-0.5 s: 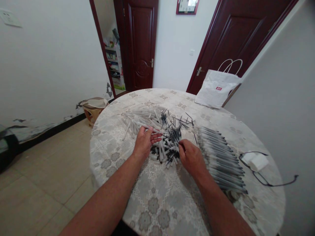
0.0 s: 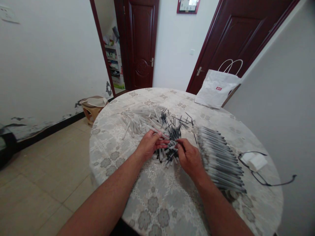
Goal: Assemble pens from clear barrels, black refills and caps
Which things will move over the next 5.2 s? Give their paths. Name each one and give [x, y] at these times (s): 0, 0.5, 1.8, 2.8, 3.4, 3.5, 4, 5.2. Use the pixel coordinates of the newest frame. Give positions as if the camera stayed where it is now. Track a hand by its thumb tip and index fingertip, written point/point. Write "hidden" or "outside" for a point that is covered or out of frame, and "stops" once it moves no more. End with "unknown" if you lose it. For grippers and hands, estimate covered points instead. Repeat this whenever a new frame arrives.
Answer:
clear pen barrel: [158, 134] [162, 135] [161, 134] [164, 136] stops
left hand: [163, 133]/[160, 134] [160, 133]/[161, 134] [161, 132]/[159, 134] [166, 136]/[164, 136] [168, 137]/[165, 137] stops
right hand: [180, 146]/[176, 143] [184, 142]/[181, 139] [181, 158]/[180, 158] [174, 144]/[175, 142] [175, 144]/[176, 142] [176, 144]/[176, 142] [178, 143]/[175, 147] [178, 143]/[176, 151]

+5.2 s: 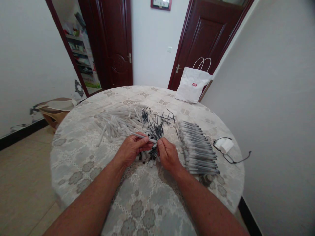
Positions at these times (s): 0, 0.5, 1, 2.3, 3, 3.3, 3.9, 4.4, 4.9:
clear pen barrel: [144, 138] [145, 138] [146, 138] [146, 138] [146, 138] [146, 139] [146, 141] [145, 138] [155, 133]
left hand: [150, 139]/[147, 139] [150, 139]/[147, 139] [149, 138]/[147, 138] [149, 138]/[147, 140] [149, 138]/[147, 141] [149, 138]/[147, 141] [150, 140]/[148, 142] [150, 139]/[148, 140] [142, 139]/[143, 139]
right hand: [159, 142]/[158, 150] [158, 142]/[157, 148] [158, 144]/[156, 144] [157, 145]/[157, 145] [158, 144]/[156, 147] [159, 143]/[157, 150] [158, 144]/[158, 152] [154, 145]/[153, 145] [165, 138]/[163, 138]

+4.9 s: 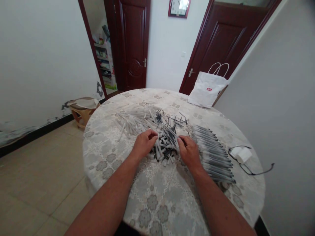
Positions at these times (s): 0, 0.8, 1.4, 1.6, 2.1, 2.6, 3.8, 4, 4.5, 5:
clear pen barrel: [170, 133] [169, 131] [167, 133] [165, 134] [164, 137] [163, 137] [160, 139] [159, 137] [161, 138] [174, 137]
translucent pen cap: hidden hidden [154, 132] [153, 130] [155, 132] [152, 131] [153, 132] [154, 131] [156, 133] [170, 134]
left hand: [158, 138]/[158, 138] [161, 146]/[162, 146] [155, 132]/[157, 131] [156, 131]/[157, 129] [157, 131]/[157, 132] [154, 130]/[152, 130] [153, 129]/[153, 129] [154, 129]/[154, 130] [157, 131]/[157, 131] [158, 131]/[159, 134]
right hand: [179, 139]/[177, 139] [179, 139]/[175, 139] [177, 141]/[174, 140] [175, 142]/[171, 141] [173, 144]/[170, 143] [173, 144]/[169, 144] [167, 149]/[164, 144] [168, 149]/[164, 144] [167, 147]/[164, 151] [183, 141]/[181, 141]

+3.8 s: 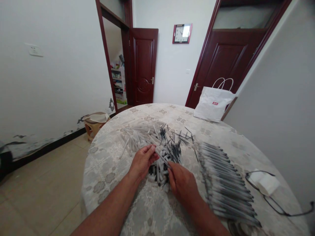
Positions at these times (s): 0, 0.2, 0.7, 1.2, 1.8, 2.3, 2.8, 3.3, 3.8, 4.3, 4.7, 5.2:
clear pen barrel: [162, 158] [162, 155] [163, 157] [178, 156] [207, 144] hidden hidden hidden hidden hidden hidden hidden
translucent pen cap: [155, 150] [156, 149] [159, 151] [173, 153] [203, 142] hidden hidden hidden hidden hidden hidden hidden
clear pen barrel: hidden hidden hidden hidden hidden hidden [154, 152] [158, 153] [161, 153] [156, 152] [154, 150] [149, 147]
left hand: [155, 147]/[156, 147] [156, 147]/[157, 148] [159, 149]/[160, 148] [160, 150]/[161, 152] [158, 150]/[158, 153] [155, 150]/[156, 153] [156, 150]/[157, 153] [164, 154]/[163, 155] [161, 151]/[161, 153] [155, 146]/[155, 150] [155, 147]/[153, 147] [149, 144]/[147, 146]
right hand: [170, 170]/[166, 164] [170, 170]/[167, 164] [169, 168]/[166, 173] [187, 162]/[186, 161] [214, 150]/[215, 147] [190, 158]/[190, 157] [160, 177]/[165, 177] [169, 168]/[171, 170] [177, 166]/[179, 162] [180, 169]/[182, 171] [179, 166]/[181, 169] [178, 166]/[178, 167]

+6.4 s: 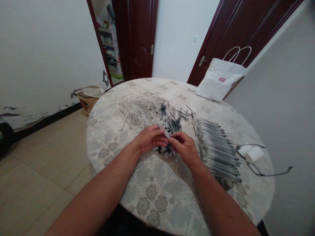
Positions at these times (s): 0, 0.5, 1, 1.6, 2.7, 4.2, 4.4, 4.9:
clear pen barrel: [164, 132] [158, 126] [159, 126] [160, 128] [162, 129] stops
left hand: [165, 130]/[164, 131] [157, 121]/[155, 124] [158, 122]/[156, 125] [162, 126]/[160, 126] [167, 129]/[163, 130] stops
right hand: [170, 138]/[170, 139] [173, 153]/[170, 151] [175, 151]/[173, 151] [174, 135]/[173, 133] [173, 136]/[172, 134] [175, 137]/[173, 140] [175, 137]/[173, 145] [175, 137]/[173, 144]

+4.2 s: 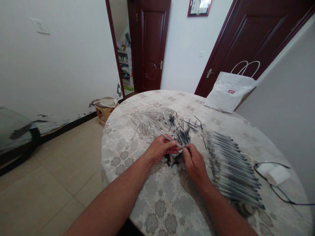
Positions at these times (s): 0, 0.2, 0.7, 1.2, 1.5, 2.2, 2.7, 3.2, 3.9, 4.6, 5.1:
clear pen barrel: [173, 142] [173, 142] [173, 140] [174, 141] [173, 141] [173, 141] [174, 142] [173, 142] [178, 135] stops
left hand: [178, 143]/[173, 142] [178, 143]/[174, 143] [177, 142]/[174, 142] [178, 142]/[173, 142] [177, 142]/[174, 142] [177, 142]/[174, 142] [179, 143]/[174, 142] [179, 143]/[175, 143] [162, 135]/[160, 136] [160, 153]/[164, 152] [167, 134]/[166, 131]
right hand: [185, 149]/[183, 152] [185, 149]/[183, 157] [185, 149]/[183, 156] [185, 149]/[182, 152] [185, 150]/[183, 152] [184, 150]/[183, 152] [185, 149]/[184, 157] [185, 150]/[184, 157] [189, 147]/[186, 144] [188, 148]/[184, 145] [191, 146]/[187, 144]

